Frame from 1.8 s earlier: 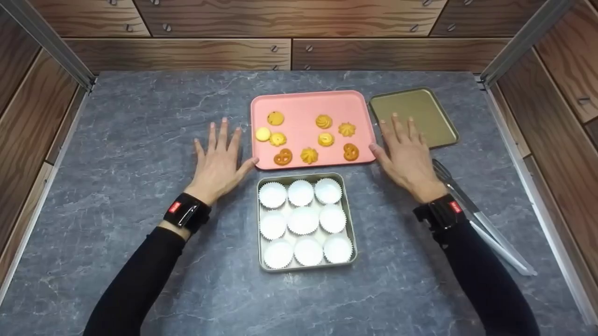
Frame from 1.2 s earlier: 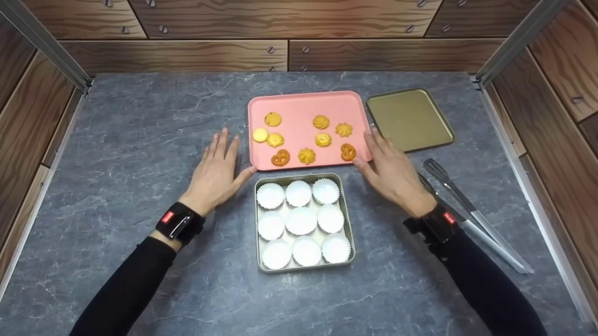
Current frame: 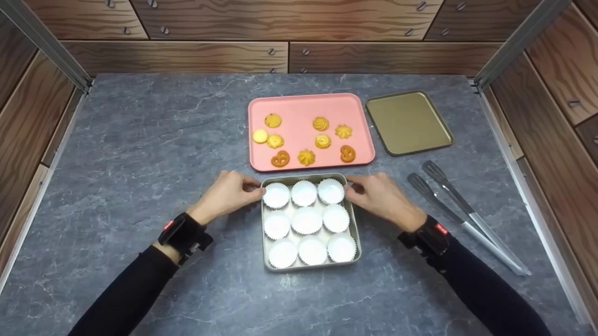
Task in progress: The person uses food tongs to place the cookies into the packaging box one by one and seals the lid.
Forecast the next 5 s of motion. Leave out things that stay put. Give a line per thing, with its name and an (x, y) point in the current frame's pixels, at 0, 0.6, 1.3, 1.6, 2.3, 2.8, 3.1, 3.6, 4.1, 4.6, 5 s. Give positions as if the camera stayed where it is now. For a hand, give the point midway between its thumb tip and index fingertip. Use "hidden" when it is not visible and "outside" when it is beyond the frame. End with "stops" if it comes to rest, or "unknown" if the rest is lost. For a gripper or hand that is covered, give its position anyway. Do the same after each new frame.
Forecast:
square metal tin with paper cups: (308, 221) (324, 213) stops
metal food tongs: (469, 217) (469, 217) (469, 217) (469, 217) (466, 214) (472, 207) (453, 187) (430, 166) (409, 153) (395, 146) (391, 146)
left hand: (274, 195) (290, 187) (296, 176) stops
right hand: (351, 191) (366, 181) (386, 172) (432, 178) (455, 209) (458, 208) (444, 188) (417, 163) (399, 157) (389, 154) (384, 156)

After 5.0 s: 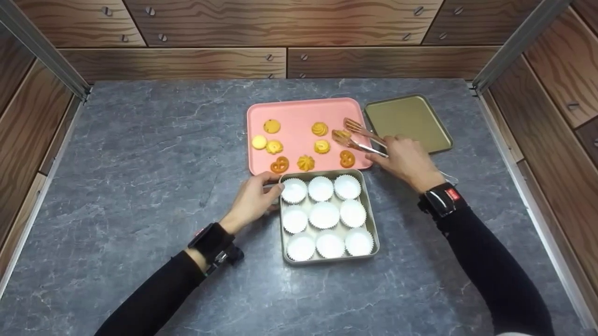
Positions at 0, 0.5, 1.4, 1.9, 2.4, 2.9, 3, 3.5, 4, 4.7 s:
metal food tongs: (391, 152) (391, 153) (397, 157) (395, 166) (379, 184) (365, 194) (364, 194) (358, 194) (357, 193) (384, 159)
star-shaped golden cookie: (343, 136) (344, 136) (347, 136) (340, 142) (316, 165) (303, 184) (301, 184) (298, 187) (299, 192) (299, 192)
right hand: (384, 160) (382, 158) (384, 158) (385, 170) (368, 186) (356, 198) (354, 198) (348, 199) (350, 199) (374, 161)

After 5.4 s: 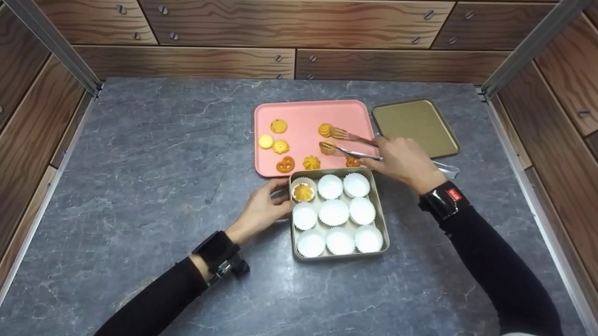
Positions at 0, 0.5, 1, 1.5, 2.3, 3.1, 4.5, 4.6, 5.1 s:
metal food tongs: (384, 154) (383, 154) (385, 155) (386, 155) (387, 156) (396, 157) (404, 194) (402, 194) (397, 193)
yellow rosette cookie: (327, 148) (327, 148) (329, 146) (330, 146) (333, 146) (338, 142) (336, 182) (335, 182) (332, 185)
right hand: (376, 161) (374, 162) (377, 163) (376, 161) (377, 162) (384, 161) (387, 197) (388, 198) (383, 199)

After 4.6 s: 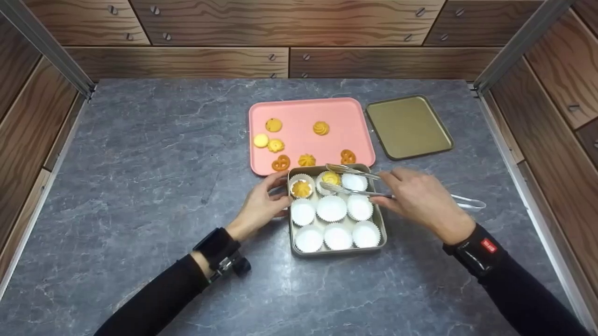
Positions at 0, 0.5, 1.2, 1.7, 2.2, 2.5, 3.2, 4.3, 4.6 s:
metal food tongs: (397, 189) (391, 189) (397, 172) (385, 143) (376, 134) (372, 134) (369, 138) (387, 150) (388, 150)
golden swirl cookie: (320, 128) (320, 128) (320, 128) (320, 128) (320, 128) (320, 128) (320, 126) (332, 140) (334, 140)
right hand: (383, 194) (378, 195) (385, 177) (378, 148) (367, 143) (364, 145) (361, 147) (378, 156) (379, 158)

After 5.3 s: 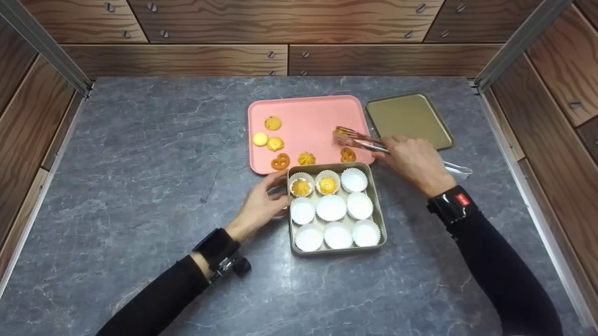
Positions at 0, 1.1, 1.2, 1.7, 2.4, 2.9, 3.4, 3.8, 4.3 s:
metal food tongs: (395, 151) (427, 182) (426, 184) (418, 190) (421, 185) (418, 160) (418, 164) (410, 160) (402, 154)
golden swirl cookie: (341, 135) (358, 171) (358, 172) (353, 181) stops
right hand: (386, 157) (412, 191) (410, 192) (403, 200) (404, 191) (405, 166) (408, 170) (402, 165) (394, 156)

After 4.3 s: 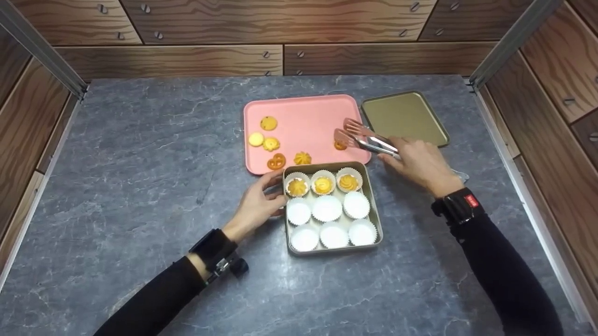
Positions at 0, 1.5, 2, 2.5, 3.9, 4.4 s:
metal food tongs: (397, 152) (393, 154) (402, 157) (393, 173) (362, 204) (361, 203)
brown pretzel cookie: (341, 143) (349, 133) (348, 130) (332, 151) (299, 210) (298, 210)
right hand: (390, 155) (387, 157) (394, 158) (385, 177) (354, 210) (353, 209)

